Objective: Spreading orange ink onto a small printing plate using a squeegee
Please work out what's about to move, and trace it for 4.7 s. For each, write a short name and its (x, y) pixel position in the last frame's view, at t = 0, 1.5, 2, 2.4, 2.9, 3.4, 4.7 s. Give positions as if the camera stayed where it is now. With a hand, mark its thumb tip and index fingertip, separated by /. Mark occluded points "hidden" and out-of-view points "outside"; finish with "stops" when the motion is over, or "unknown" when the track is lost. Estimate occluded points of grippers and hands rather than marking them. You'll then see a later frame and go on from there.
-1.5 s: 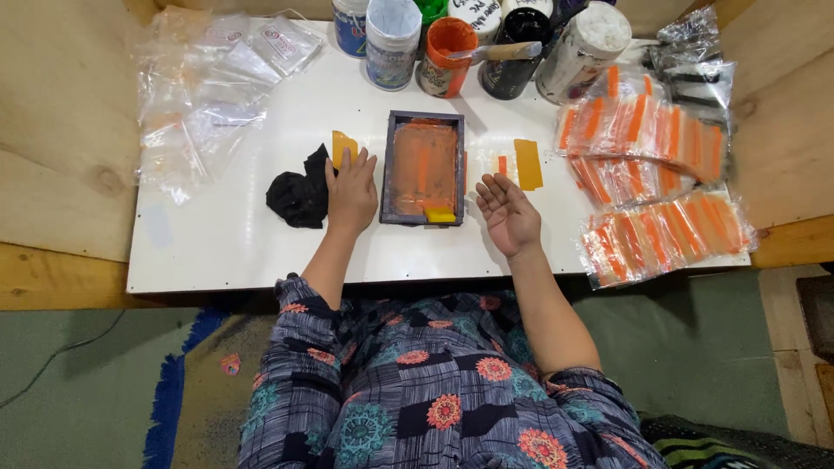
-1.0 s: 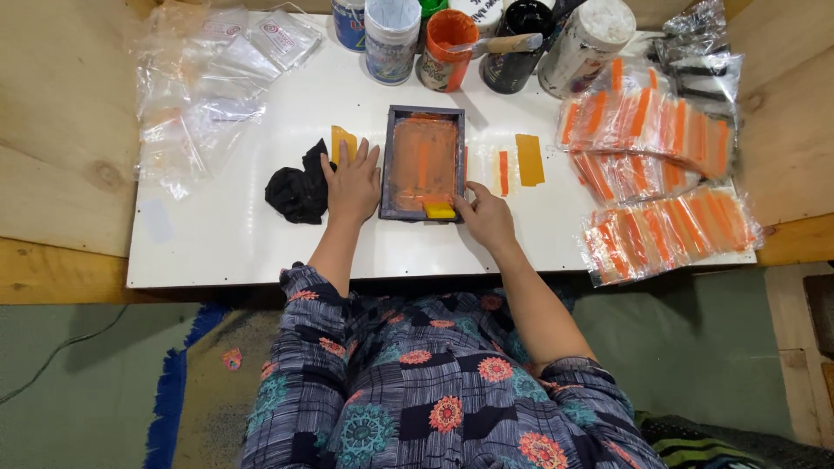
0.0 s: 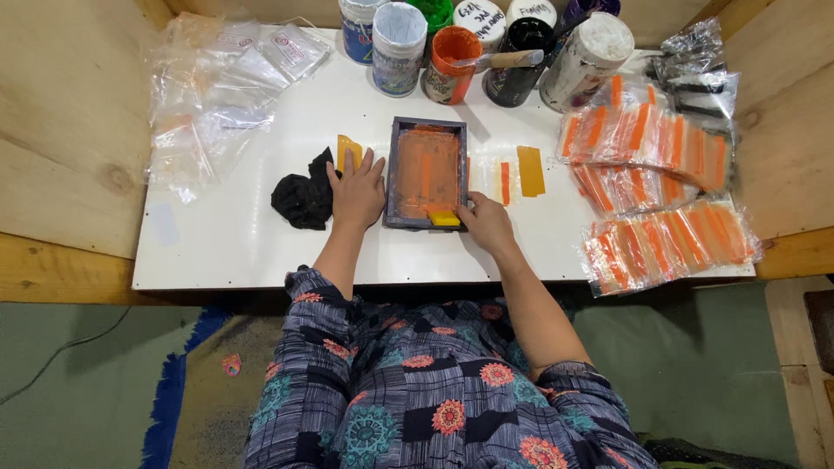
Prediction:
small screen printing frame with orange ink: (426, 173) (402, 167) (391, 167) stops
small yellow squeegee: (444, 219) (444, 219) (444, 219) (444, 219) (444, 219) (444, 219) (385, 191)
left hand: (380, 178)/(383, 162) (358, 187)/(359, 178) (363, 194)/(356, 180) (360, 193)/(357, 182) (356, 194)/(355, 182) (343, 190)/(341, 182) (365, 151)/(353, 130)
right hand: (458, 210)/(462, 200) (436, 202)/(440, 189) (421, 201)/(429, 188) (422, 201)/(428, 188) (422, 200)/(428, 189) (434, 199)/(438, 178) (405, 206)/(404, 200)

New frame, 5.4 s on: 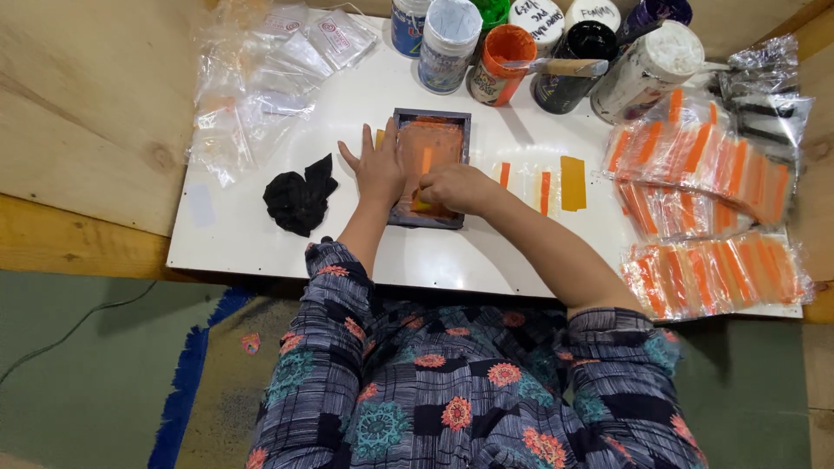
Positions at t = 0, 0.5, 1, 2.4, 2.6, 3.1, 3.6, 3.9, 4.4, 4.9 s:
small yellow squeegee: (422, 201) (446, 203) (448, 168) (432, 156) (425, 199) (430, 154) (433, 140) (420, 192) (431, 135) (430, 131)
right hand: (430, 196)/(431, 200) (458, 191)/(462, 200) (458, 168)/(448, 163) (438, 162)/(439, 156) (438, 205)/(436, 203) (438, 154)/(441, 156) (438, 144)/(443, 145) (429, 196)/(431, 198) (442, 138)/(443, 140) (444, 135)/(444, 141)

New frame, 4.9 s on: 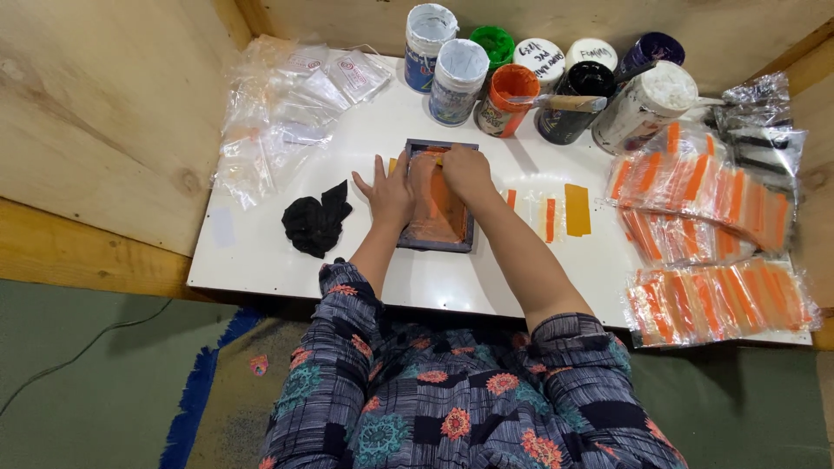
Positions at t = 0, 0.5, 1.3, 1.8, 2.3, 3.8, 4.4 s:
small yellow squeegee: (442, 160) (441, 164) (442, 191) (435, 168) (432, 222) (449, 160) (446, 187)
right hand: (454, 164)/(454, 169) (452, 167)/(452, 170) (439, 199)/(442, 202) (443, 170)/(443, 171) (442, 228)/(441, 228) (454, 165)/(455, 162) (454, 192)/(453, 189)

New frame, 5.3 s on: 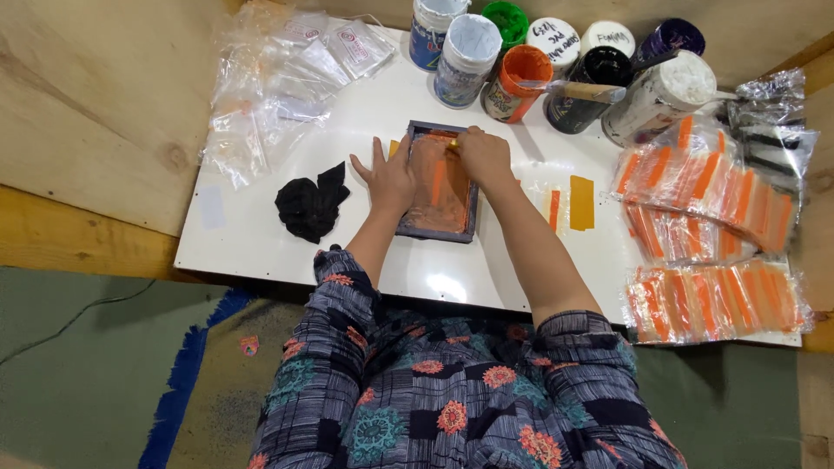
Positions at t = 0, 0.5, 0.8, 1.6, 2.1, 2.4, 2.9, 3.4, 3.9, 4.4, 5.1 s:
small yellow squeegee: (453, 145) (440, 208) (442, 194) (429, 180) (430, 212) (447, 140) (437, 176) (440, 216) (455, 161) (458, 160) (452, 201)
right hand: (462, 149)/(465, 150) (455, 213)/(451, 212) (448, 199)/(454, 199) (435, 189)/(438, 185) (430, 221)/(427, 217) (449, 147)/(453, 146) (441, 179)/(446, 180) (440, 221)/(440, 218) (457, 163)/(460, 160) (463, 166)/(466, 159) (458, 202)/(465, 204)

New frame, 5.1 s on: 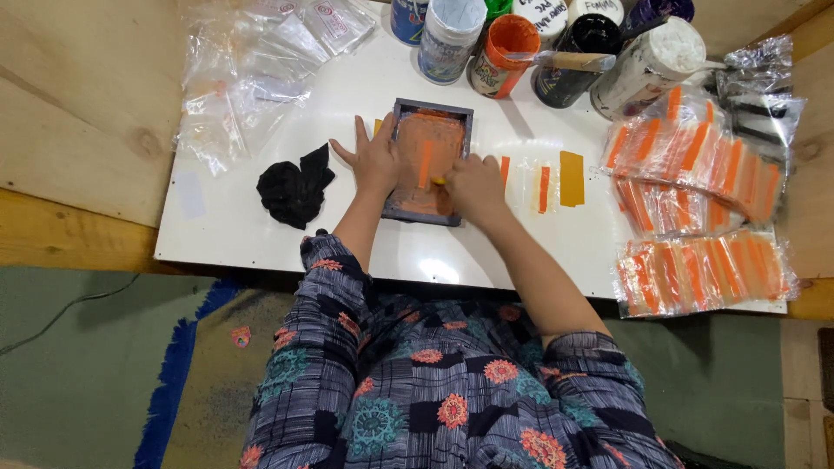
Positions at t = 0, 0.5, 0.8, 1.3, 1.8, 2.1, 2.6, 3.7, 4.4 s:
small yellow squeegee: (440, 181) (449, 136) (439, 161) (434, 200) (430, 187) (404, 196) (424, 204) (423, 199) (437, 208)
right hand: (447, 182)/(454, 184) (449, 141)/(454, 137) (441, 162)/(448, 162) (441, 204)/(446, 203) (433, 189)/(435, 184) (411, 198)/(409, 189) (432, 199)/(434, 200) (429, 202)/(431, 200) (451, 211)/(451, 215)

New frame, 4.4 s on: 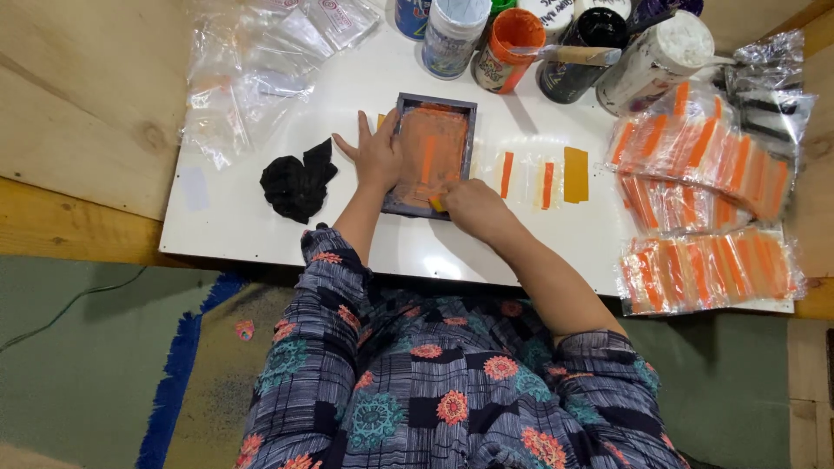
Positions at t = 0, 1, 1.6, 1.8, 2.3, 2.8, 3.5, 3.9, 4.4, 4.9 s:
small yellow squeegee: (439, 203) (427, 186) (424, 183) (426, 186) (429, 188) (428, 186) (443, 106) (437, 109) (435, 115) (421, 168)
right hand: (453, 206)/(453, 210) (435, 186)/(429, 180) (436, 189)/(426, 179) (437, 190)/(430, 181) (432, 190)/(434, 187) (433, 189)/(437, 189) (447, 111)/(449, 103) (443, 108)/(447, 108) (449, 115)/(449, 125) (424, 182)/(431, 173)

